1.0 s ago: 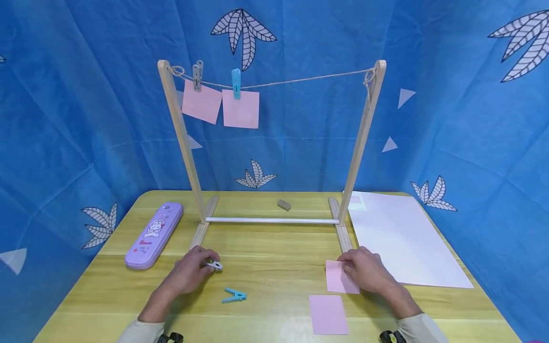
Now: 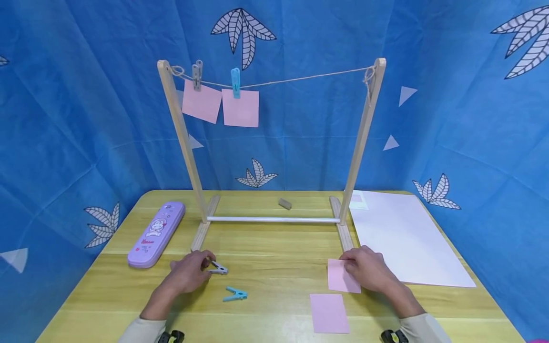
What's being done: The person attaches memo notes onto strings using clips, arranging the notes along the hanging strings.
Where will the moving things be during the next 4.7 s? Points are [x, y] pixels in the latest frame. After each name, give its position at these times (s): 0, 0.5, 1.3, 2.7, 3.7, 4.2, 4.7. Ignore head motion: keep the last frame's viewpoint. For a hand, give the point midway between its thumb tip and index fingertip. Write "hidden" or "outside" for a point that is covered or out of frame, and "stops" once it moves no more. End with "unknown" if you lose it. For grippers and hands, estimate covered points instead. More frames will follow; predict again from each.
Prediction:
gray clothespin: [218, 269] [222, 260] [237, 223] [243, 120] [255, 83] [263, 74] [270, 77]
pink memo note: [344, 275] [339, 269] [326, 208] [297, 131] [284, 111] [282, 107] [280, 107]
left hand: [216, 266] [220, 259] [234, 222] [243, 112] [256, 78] [264, 66] [270, 68]
right hand: [344, 260] [342, 254] [338, 209] [311, 130] [299, 112] [296, 109] [294, 109]

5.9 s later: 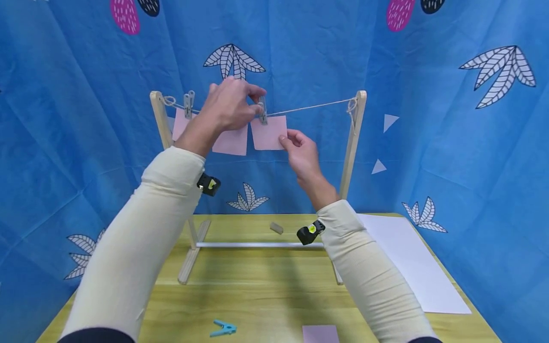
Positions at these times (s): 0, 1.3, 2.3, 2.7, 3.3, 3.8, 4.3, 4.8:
left hand: [266, 102] [253, 144] [235, 208] [233, 230] [230, 258] [236, 282] [235, 302] [224, 322]
right hand: [282, 135] [290, 164] [296, 217] [303, 242] [311, 270] [314, 295] [316, 313] [323, 327]

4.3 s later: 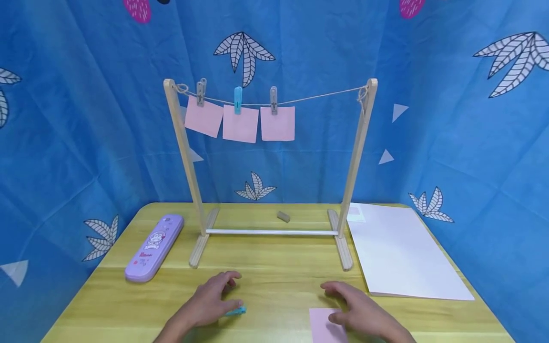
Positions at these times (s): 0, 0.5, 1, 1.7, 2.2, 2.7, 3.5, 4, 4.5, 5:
blue clothespin: [236, 311] [235, 309] [237, 307] [246, 281] [255, 256] [256, 236] [268, 180] [276, 138] [285, 102] [291, 94]
pink memo note: [328, 326] [329, 328] [330, 326] [327, 310] [325, 266] [327, 232] [322, 183] [323, 166] [321, 155] [321, 143]
left hand: [246, 287] [235, 306] [236, 307] [247, 281] [254, 253] [257, 229] [269, 172] [278, 130] [286, 95] [295, 82]
right hand: [324, 299] [331, 313] [333, 316] [331, 292] [334, 250] [336, 216] [333, 169] [335, 153] [330, 141] [328, 127]

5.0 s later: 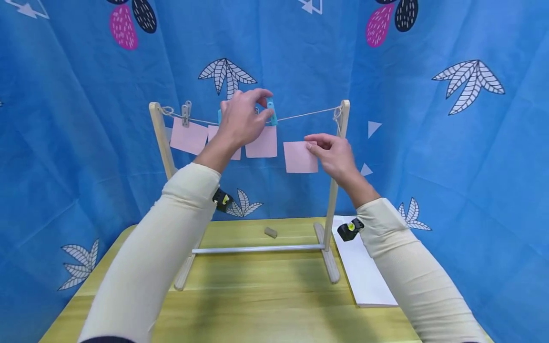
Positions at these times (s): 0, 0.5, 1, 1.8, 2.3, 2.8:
blue clothespin: [271, 113] [281, 109] [284, 107] [292, 111] [294, 113] [296, 117]
pink memo note: [300, 157] [297, 148] [291, 143] [293, 137] [294, 137] [297, 140]
left hand: [275, 103] [286, 100] [289, 98] [297, 101] [299, 104] [300, 107]
right hand: [308, 142] [308, 131] [304, 128] [307, 118] stops

